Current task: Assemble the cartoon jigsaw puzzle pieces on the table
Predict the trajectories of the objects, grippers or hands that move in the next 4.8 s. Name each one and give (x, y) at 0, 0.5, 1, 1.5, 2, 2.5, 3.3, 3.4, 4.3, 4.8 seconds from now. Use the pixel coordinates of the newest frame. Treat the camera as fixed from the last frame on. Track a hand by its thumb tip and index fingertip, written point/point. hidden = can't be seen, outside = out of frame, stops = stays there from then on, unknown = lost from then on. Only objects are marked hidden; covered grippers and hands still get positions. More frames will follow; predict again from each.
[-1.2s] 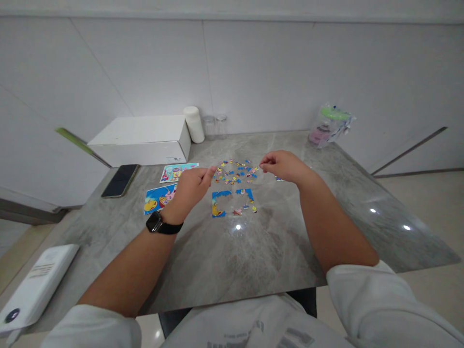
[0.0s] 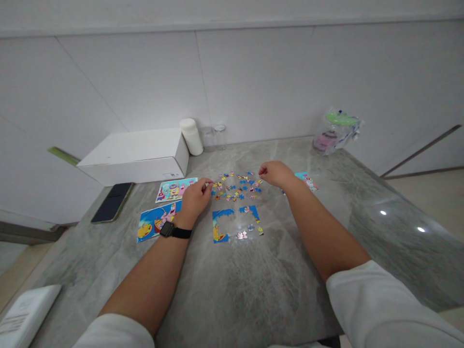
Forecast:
blue edge puzzle piece: hidden hidden (234, 186) (233, 184) (224, 186) (223, 185) (233, 200) (232, 200) (232, 207) (234, 211)
left hand: (211, 185)/(212, 185) (213, 188)/(214, 187) (215, 189)/(217, 187) (220, 189)/(221, 187) (223, 185)/(222, 191) (221, 183)/(221, 187) (228, 206)/(226, 206) (228, 208)/(227, 208) (229, 211)/(227, 212) (228, 212)/(227, 212)
right hand: (262, 176)/(260, 176) (259, 184)/(258, 184) (235, 187)/(234, 185) (233, 187)/(233, 187) (226, 188)/(228, 187) (224, 187)/(227, 186) (238, 204)/(237, 204) (237, 207)/(236, 207) (236, 207)/(237, 208) (239, 203)/(239, 204)

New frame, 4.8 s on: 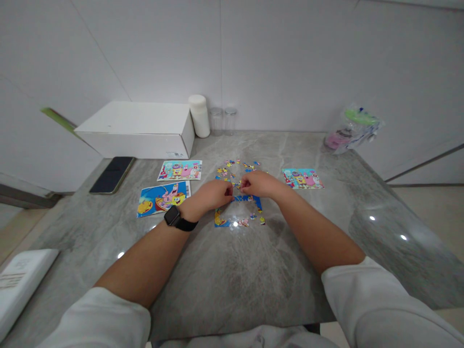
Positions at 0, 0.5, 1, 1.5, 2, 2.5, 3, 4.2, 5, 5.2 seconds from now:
left hand: (231, 198)/(230, 199) (234, 200)/(231, 199) (234, 200)/(230, 198) (234, 200)/(230, 198) (224, 193)/(221, 192) (224, 198)/(218, 196) (224, 197)/(219, 196) (220, 197)/(217, 198) (219, 227)/(222, 207) (219, 233)/(222, 210)
right hand: (243, 191)/(242, 192) (248, 201)/(245, 198) (249, 199)/(245, 196) (248, 199)/(244, 197) (249, 191)/(248, 191) (251, 197)/(254, 193) (251, 197)/(257, 196) stops

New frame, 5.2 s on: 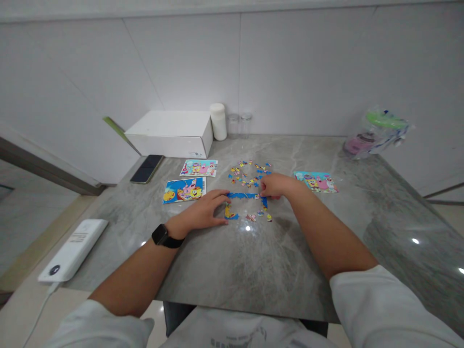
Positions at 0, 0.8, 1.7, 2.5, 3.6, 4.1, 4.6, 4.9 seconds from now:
left hand: (228, 224)/(232, 204) (228, 220)/(233, 203) (223, 192)/(224, 184) (233, 166)/(235, 163) (236, 174)/(238, 171) (236, 171)/(237, 168) stops
right hand: (262, 197)/(265, 196) (260, 198)/(265, 196) (266, 173)/(266, 172) (280, 152)/(273, 148) (263, 172)/(256, 170) (248, 162)/(248, 160) (244, 165)/(244, 163) (250, 167)/(249, 166)

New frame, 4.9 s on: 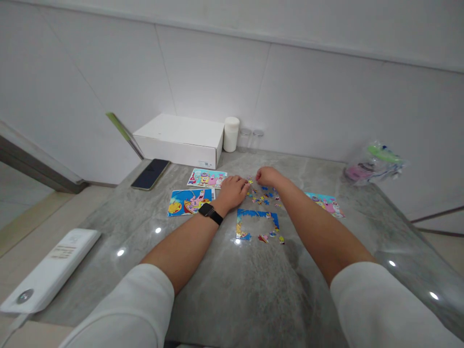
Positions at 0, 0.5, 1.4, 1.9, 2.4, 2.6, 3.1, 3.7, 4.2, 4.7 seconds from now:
blue patterned puzzle piece: (257, 181) (287, 194) (267, 226) (265, 230) (263, 233) (262, 233) (253, 224) hidden hidden hidden
left hand: (249, 185)/(248, 184) (257, 185)/(258, 183) (262, 230)/(261, 230) (263, 232)/(258, 237) (263, 234)/(262, 239) (259, 231)/(262, 234) (251, 226)/(258, 224) (254, 239)/(266, 241) (255, 244)/(268, 244) (242, 230)/(258, 224)
right hand: (259, 182)/(256, 181) (287, 196)/(286, 196) (272, 228)/(272, 224) (275, 230)/(270, 219) (271, 238)/(264, 233) (273, 235)/(266, 231) (276, 233)/(271, 229) (274, 240)/(272, 237) (273, 241)/(271, 238) (274, 237)/(270, 234)

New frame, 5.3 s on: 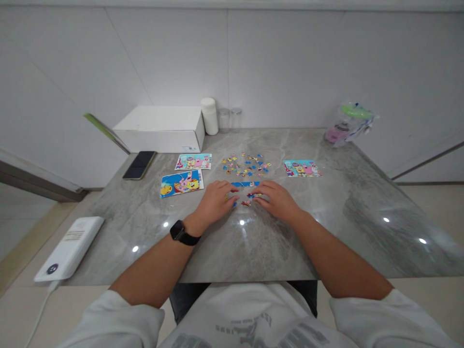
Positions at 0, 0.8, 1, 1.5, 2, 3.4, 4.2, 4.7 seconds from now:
left hand: (237, 197)/(239, 193) (235, 194)/(234, 199) (236, 197)/(235, 201) (230, 195)/(228, 196) (231, 202)/(227, 201) (231, 202)/(227, 201) (231, 202)/(227, 201) (230, 197)/(232, 198)
right hand: (253, 198)/(250, 196) (248, 204)/(246, 201) (244, 205)/(241, 198) (240, 204)/(239, 203) (239, 206)/(238, 205) (245, 205)/(241, 203) (244, 205)/(240, 204) (255, 199)/(252, 200)

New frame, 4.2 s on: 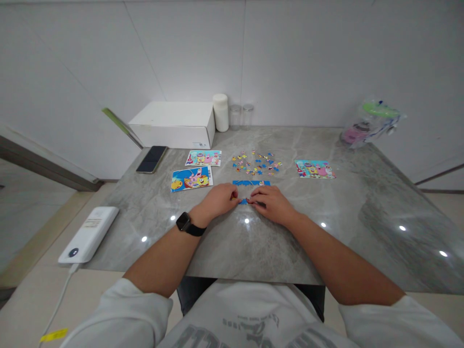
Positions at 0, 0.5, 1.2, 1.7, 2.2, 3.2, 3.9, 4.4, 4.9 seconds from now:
left hand: (240, 200)/(236, 199) (240, 195)/(241, 196) (244, 204)/(247, 203) (245, 204)/(249, 203) (245, 204)/(248, 202) (245, 204)/(247, 201) (228, 178)/(228, 181) (232, 179)/(226, 190) (233, 181)/(226, 191)
right hand: (253, 204)/(249, 203) (264, 199)/(261, 199) (257, 205)/(253, 204) (256, 204)/(253, 204) (256, 204)/(253, 204) (256, 203)/(251, 199) (274, 185)/(268, 182) (275, 194)/(276, 196) (272, 204)/(272, 201)

